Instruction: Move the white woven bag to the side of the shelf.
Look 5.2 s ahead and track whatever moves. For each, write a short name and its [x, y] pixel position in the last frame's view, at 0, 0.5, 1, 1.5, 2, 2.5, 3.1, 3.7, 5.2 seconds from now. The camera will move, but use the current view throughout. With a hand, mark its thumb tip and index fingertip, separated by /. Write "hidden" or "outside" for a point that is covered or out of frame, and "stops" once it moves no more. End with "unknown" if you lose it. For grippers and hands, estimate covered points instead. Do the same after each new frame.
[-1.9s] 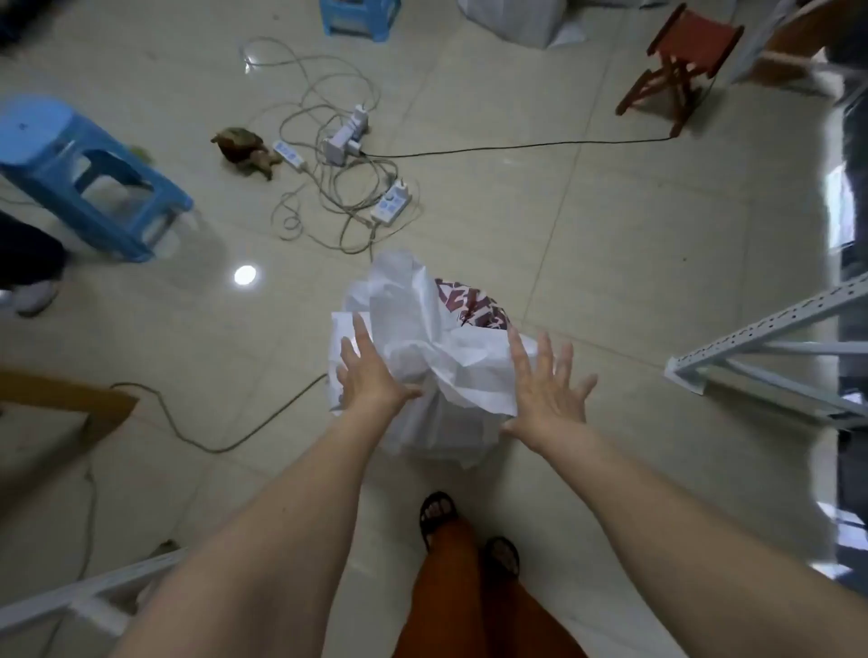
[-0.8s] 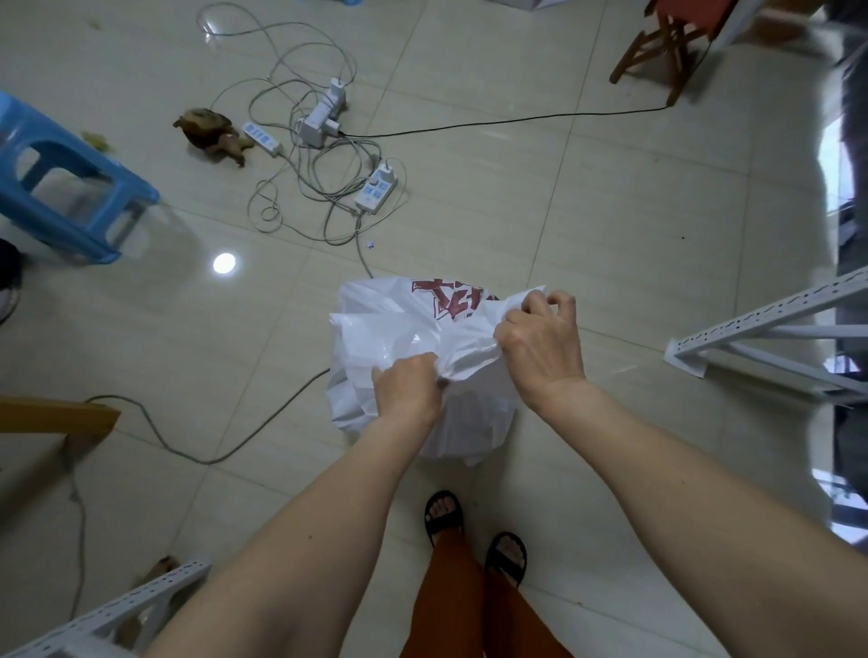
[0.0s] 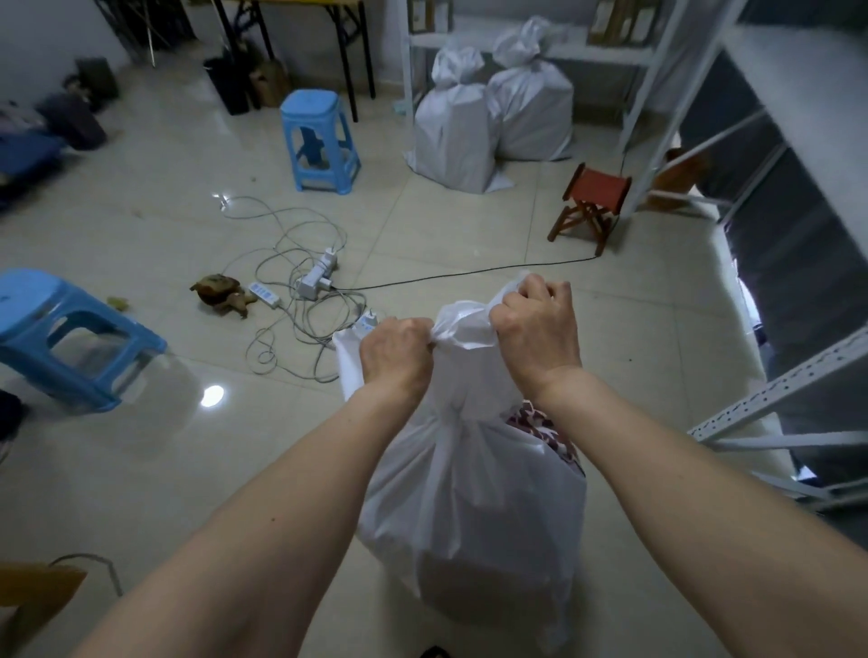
white woven bag with red print: [472, 482] [494, 380] [507, 287] [503, 207] [503, 128] [501, 102] [494, 85] [458, 95] [468, 131]
left hand: [417, 333]/[421, 338] [478, 240]/[484, 248] [487, 124]/[489, 135] [488, 60]/[490, 69] outside outside outside outside [463, 21]/[460, 19]
right hand: [523, 334]/[512, 339] [575, 247]/[568, 253] [562, 137]/[559, 138] [548, 69]/[546, 67] outside outside outside outside [472, 17]/[465, 24]

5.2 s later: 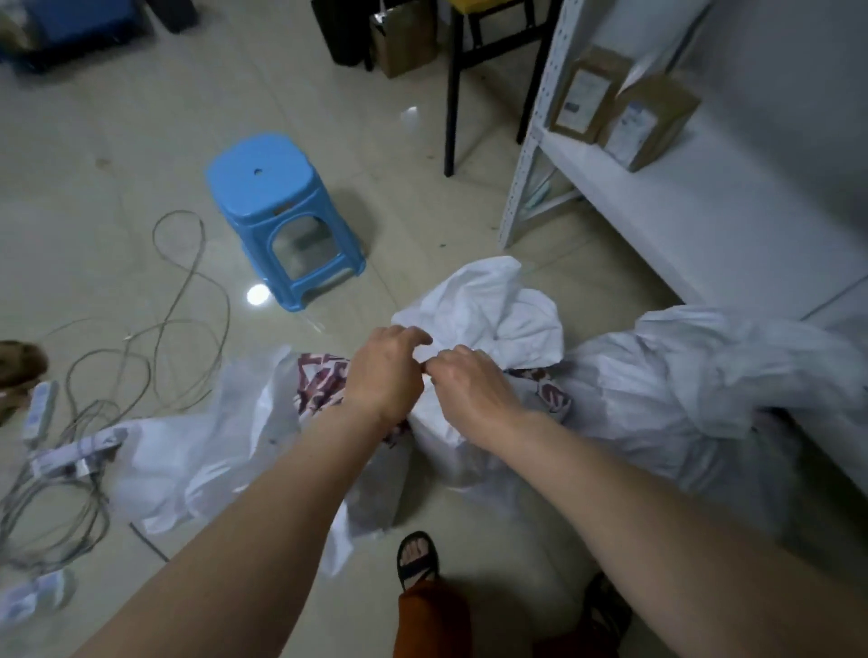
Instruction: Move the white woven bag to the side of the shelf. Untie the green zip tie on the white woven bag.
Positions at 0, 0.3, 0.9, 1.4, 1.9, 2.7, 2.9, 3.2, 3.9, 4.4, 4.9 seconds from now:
white woven bag with red print: [692, 414] [692, 414] [692, 414] [692, 414] [692, 414] [692, 414] [692, 414] [692, 414] [674, 427] [690, 489] [659, 500]
green zip tie: hidden hidden hidden [729, 411] [729, 411] [729, 411] [729, 411] [729, 411] [722, 410] [740, 503] [719, 510]
left hand: [406, 358]/[425, 329] [614, 397]/[625, 374] [776, 446]/[788, 427] [713, 450]/[715, 430] [700, 433]/[731, 424] [691, 462]/[741, 434] [684, 494]/[722, 460] [674, 509]/[708, 472] [708, 408]/[706, 411] [732, 514]/[773, 473] [716, 533]/[680, 482]
right hand: [441, 370]/[420, 363] [691, 423]/[657, 408] [853, 491]/[835, 474] [757, 459]/[754, 451] [744, 430]/[751, 421] [740, 474]/[730, 484] [756, 511]/[751, 530] [733, 501]/[750, 490] [742, 436]/[727, 437] [763, 516]/[756, 532] [749, 512]/[746, 516]

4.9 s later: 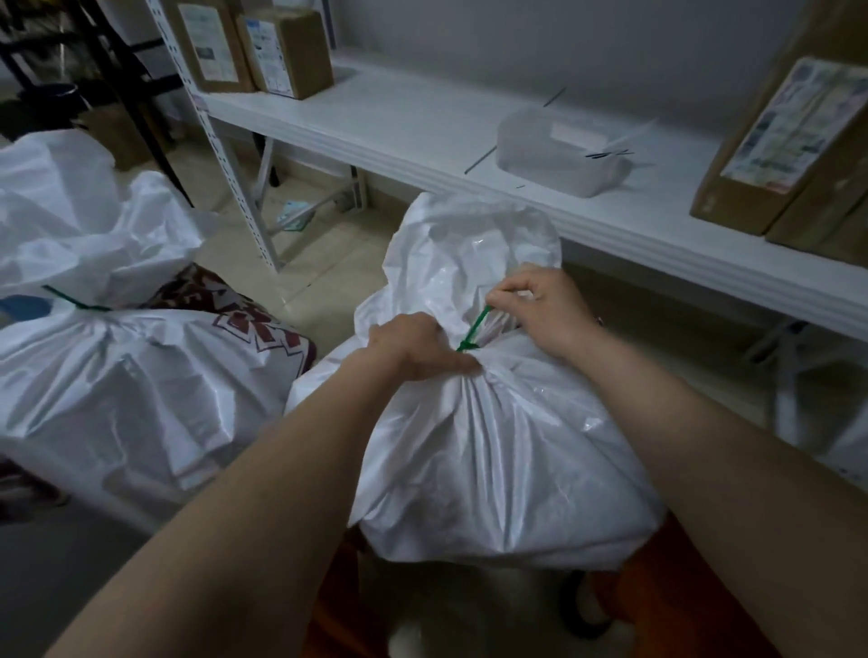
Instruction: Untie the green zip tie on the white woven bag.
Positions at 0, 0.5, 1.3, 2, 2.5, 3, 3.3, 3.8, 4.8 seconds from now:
white woven bag with red print: [481, 414] [473, 407] [463, 403] [457, 405] [457, 407] [457, 406] [456, 406] [457, 404] [456, 399]
green zip tie: [473, 331] [463, 319] [430, 329] [427, 337] [428, 338] [430, 337] [434, 339] [440, 338] [447, 332]
left hand: [486, 364]/[440, 341] [454, 346]/[461, 296] [420, 317]/[431, 333] [416, 331]/[432, 349] [422, 332]/[428, 351] [433, 332]/[432, 350] [429, 352]/[434, 339] [434, 340]/[435, 340] [439, 338]/[437, 328]
right hand: [486, 297]/[482, 302] [464, 285]/[475, 302] [446, 286]/[438, 302] [449, 331]/[437, 335] [446, 339]/[441, 342] [447, 339]/[439, 338] [445, 340]/[438, 341] [438, 336]/[437, 330] [439, 333]/[440, 329]

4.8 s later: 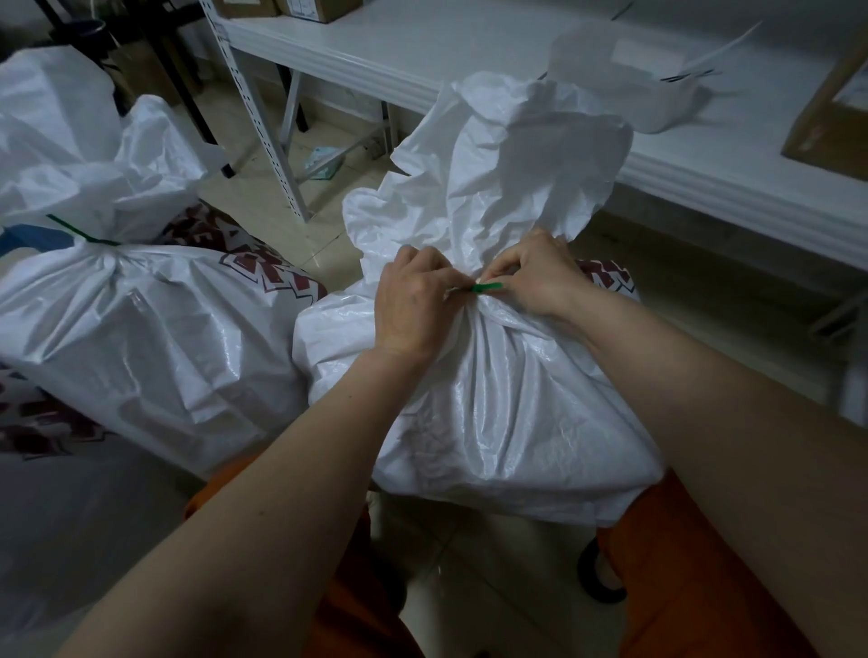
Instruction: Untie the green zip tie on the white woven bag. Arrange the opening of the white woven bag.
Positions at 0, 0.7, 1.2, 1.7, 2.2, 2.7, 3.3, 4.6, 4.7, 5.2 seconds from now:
green zip tie: [479, 288] [480, 285] [479, 280] [479, 275] [530, 241] [689, 133] [668, 110] [630, 20] [630, 20] hidden
left hand: [470, 293]/[469, 282] [469, 289]/[466, 277] [471, 288]/[467, 274] [471, 279]/[464, 268] [485, 265]/[470, 213] [689, 177]/[661, 146] [669, 121]/[674, 126] [607, 31]/[587, 19] [601, 24]/outside [419, 158]/[382, 45]
right hand: [470, 288]/[472, 284] [475, 282]/[477, 278] [479, 278]/[481, 274] [487, 275]/[484, 272] [533, 231]/[525, 237] [681, 68]/[677, 64] [743, 138]/[729, 140] [665, 44]/[650, 26] [609, 88]/[596, 44] [563, 12]/[542, 15]

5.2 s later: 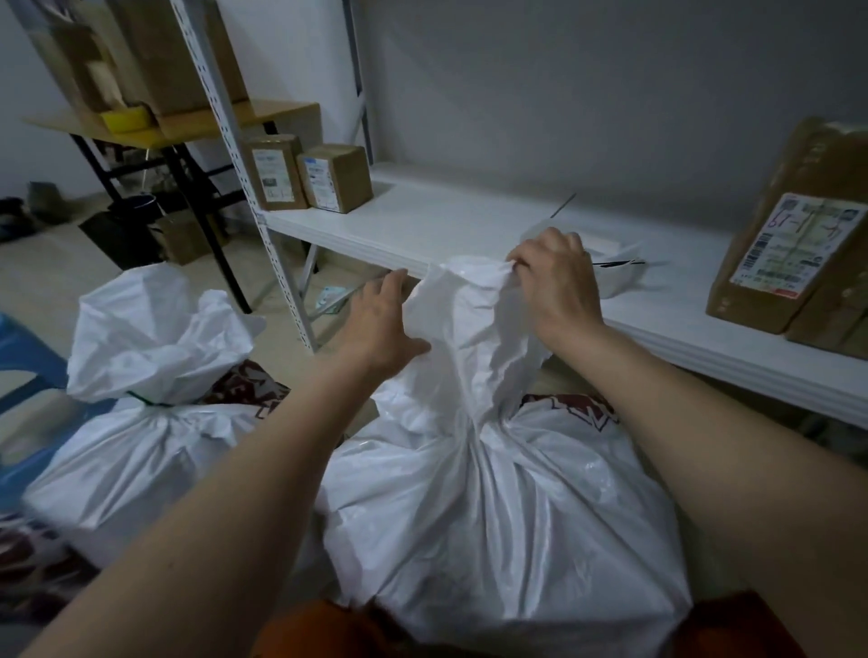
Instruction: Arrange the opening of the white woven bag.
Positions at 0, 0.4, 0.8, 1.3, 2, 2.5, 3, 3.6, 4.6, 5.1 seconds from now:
white woven bag with red print: [495, 482] [504, 455] [501, 480] [536, 495] [510, 511] [515, 504] [518, 493] [508, 481] stops
left hand: [431, 345]/[402, 272] [428, 261]/[434, 252] [458, 255]/[499, 220] [274, 259]/[287, 242] [155, 379]/[117, 371] [249, 482]/[250, 475] [314, 268]/[335, 294] [401, 321]/[407, 296] [411, 343]/[424, 363] [457, 334]/[478, 326]
right hand: [525, 259]/[511, 257] [648, 191]/[632, 187] [558, 285]/[542, 238] outside/[833, 100] [666, 213]/[664, 215] [638, 240]/[607, 255] [519, 313]/[515, 229] [518, 328]/[548, 328] [536, 348]/[543, 312] [616, 329]/[608, 307]

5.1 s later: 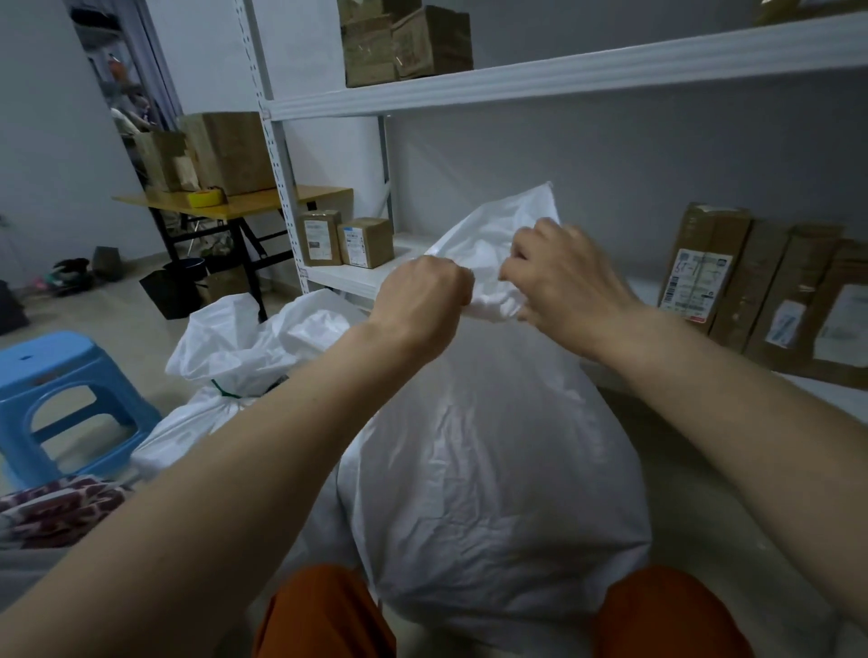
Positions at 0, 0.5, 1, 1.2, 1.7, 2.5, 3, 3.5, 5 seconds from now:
white woven bag with red print: [495, 448] [504, 438] [519, 446] [525, 453] [527, 447] [551, 433] [538, 427] [541, 425] [522, 443]
left hand: [452, 293]/[462, 293] [469, 330]/[467, 300] [499, 295]/[502, 287] [519, 300]/[525, 298] [564, 262]/[577, 254] [627, 284]/[598, 274] [567, 264]/[568, 256] [595, 302]/[589, 285] [453, 313]/[467, 306]
right hand: [531, 297]/[525, 285] [548, 283]/[552, 290] [558, 269]/[569, 300] [544, 275]/[559, 290] [592, 318]/[595, 310] [634, 270]/[657, 262] [603, 263]/[615, 252] [655, 251]/[655, 268] [500, 329]/[505, 316]

